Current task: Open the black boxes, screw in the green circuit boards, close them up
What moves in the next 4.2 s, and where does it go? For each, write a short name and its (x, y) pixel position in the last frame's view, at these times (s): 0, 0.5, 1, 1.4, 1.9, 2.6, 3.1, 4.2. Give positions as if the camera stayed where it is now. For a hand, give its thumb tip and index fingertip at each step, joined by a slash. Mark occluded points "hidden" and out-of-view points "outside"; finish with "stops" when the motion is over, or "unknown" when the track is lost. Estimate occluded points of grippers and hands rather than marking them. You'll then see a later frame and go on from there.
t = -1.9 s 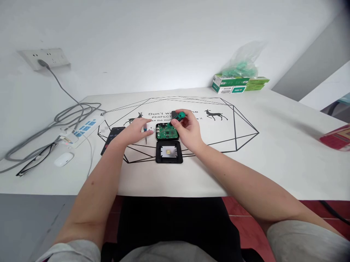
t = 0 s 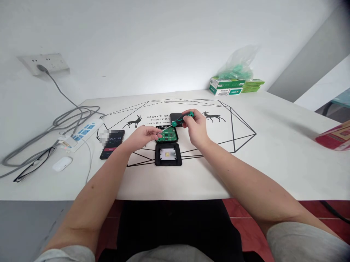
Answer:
green and black screwdriver: (178, 122) (178, 123) (167, 130) (162, 138) (162, 139) (160, 139) (161, 140) (164, 139)
left hand: (159, 138)/(162, 135) (159, 140)/(163, 136) (162, 155)/(162, 154) (161, 159)/(164, 160) (159, 159)/(163, 159) (157, 159)/(162, 160) unknown
right hand: (184, 118)/(183, 116) (183, 118)/(182, 116) (171, 129)/(167, 117) (166, 137)/(158, 124) (162, 140)/(155, 127) (164, 140)/(154, 128) (168, 135)/(157, 128) (169, 133)/(160, 127)

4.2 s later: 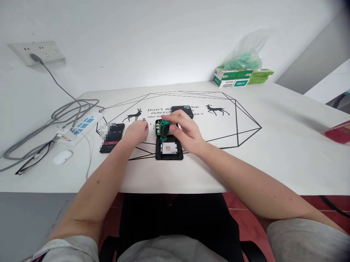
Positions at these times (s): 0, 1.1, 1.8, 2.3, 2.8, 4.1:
left hand: (146, 127)/(146, 131) (152, 129)/(154, 129) (153, 130)/(154, 132) (153, 130)/(156, 130) (152, 129)/(155, 131) (145, 126)/(148, 127)
right hand: (171, 127)/(160, 119) (168, 129)/(160, 120) (165, 130)/(169, 123) (167, 129)/(160, 122) (168, 125)/(162, 121) (163, 129)/(171, 121)

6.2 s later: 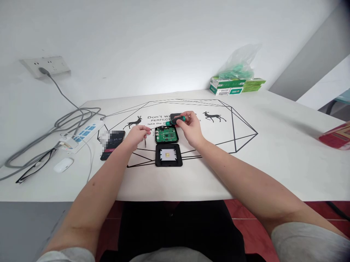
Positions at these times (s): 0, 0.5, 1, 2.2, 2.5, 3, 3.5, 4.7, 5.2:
green and black screwdriver: (172, 122) (176, 122) (176, 123) (176, 131) (174, 132) (174, 135) (179, 135) (178, 134) (176, 136)
left hand: (149, 134)/(150, 131) (157, 137)/(155, 135) (157, 139)/(156, 137) (162, 142)/(165, 139) (159, 141)/(161, 140) (156, 139)/(157, 139) stops
right hand: (175, 120)/(182, 116) (180, 120)/(185, 115) (180, 121)/(184, 115) (174, 134)/(167, 121) (173, 135)/(166, 123) (172, 132)/(165, 123) (168, 132)/(178, 126) (183, 127)/(170, 126) (177, 128)/(170, 124)

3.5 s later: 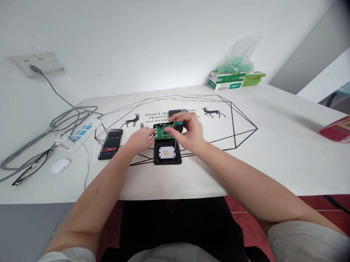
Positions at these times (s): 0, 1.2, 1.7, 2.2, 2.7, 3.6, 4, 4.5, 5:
green and black screwdriver: (177, 132) (176, 132) (174, 133) (178, 131) (175, 132) (177, 131) (174, 132) (169, 126) (181, 128)
black box lid with metal plate and label: (167, 153) (167, 153) (167, 153) (167, 153) (167, 153) (167, 153) (167, 153) (167, 152) (155, 129)
left hand: (153, 137)/(154, 136) (153, 137)/(154, 137) (154, 137)/(155, 136) (158, 139)/(159, 138) (167, 161)/(169, 145) (167, 159)/(167, 152) (168, 159)/(168, 152) (169, 159)/(165, 154) (156, 120)/(158, 124)
right hand: (166, 129)/(176, 123) (181, 124)/(168, 123) (175, 125)/(167, 121) (170, 124)/(178, 121) (181, 124)/(170, 124) (170, 125)/(182, 126) (174, 125)/(175, 126) (167, 128)/(166, 116) (185, 130)/(185, 124)

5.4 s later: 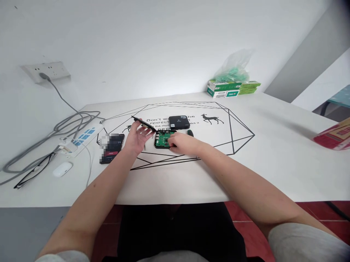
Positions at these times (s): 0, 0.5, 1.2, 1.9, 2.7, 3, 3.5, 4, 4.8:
green and black screwdriver: (190, 137) (190, 137) (190, 137) (190, 137) hidden hidden (190, 123) (170, 131) (177, 128)
black box lid with metal plate and label: (144, 124) (163, 134) (168, 143) stops
black box base with green circuit board: (166, 140) (168, 148) stops
left hand: (142, 121)/(141, 123) (162, 137)/(155, 128) (161, 157)/(163, 137) (162, 156)/(161, 138) (162, 155)/(161, 137) (153, 138)/(155, 131) (147, 135)/(151, 135) (147, 137)/(152, 137) (153, 137)/(158, 137)
right hand: (171, 149)/(174, 151) (168, 144)/(164, 130) (172, 158)/(164, 137) (172, 152)/(168, 140) (173, 153)/(169, 140) (173, 142)/(173, 132) (189, 118)/(194, 115) (170, 129)/(173, 127) (177, 123)/(180, 122)

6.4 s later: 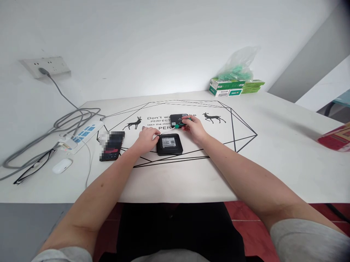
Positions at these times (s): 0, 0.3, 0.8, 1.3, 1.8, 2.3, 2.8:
green and black screwdriver: (180, 125) (180, 126) (177, 130) (177, 132) (177, 124) (171, 128) (190, 122)
left hand: (156, 136)/(160, 136) (152, 138)/(160, 139) (155, 136)/(160, 138) (161, 146)/(167, 139) (147, 137)/(152, 127) (147, 137)/(152, 130) (170, 155)/(168, 135)
right hand: (181, 121)/(183, 119) (182, 121)/(183, 119) (177, 125)/(178, 122) (176, 127)/(176, 124) (177, 122)/(181, 120) (172, 127)/(175, 124) (190, 117)/(192, 116)

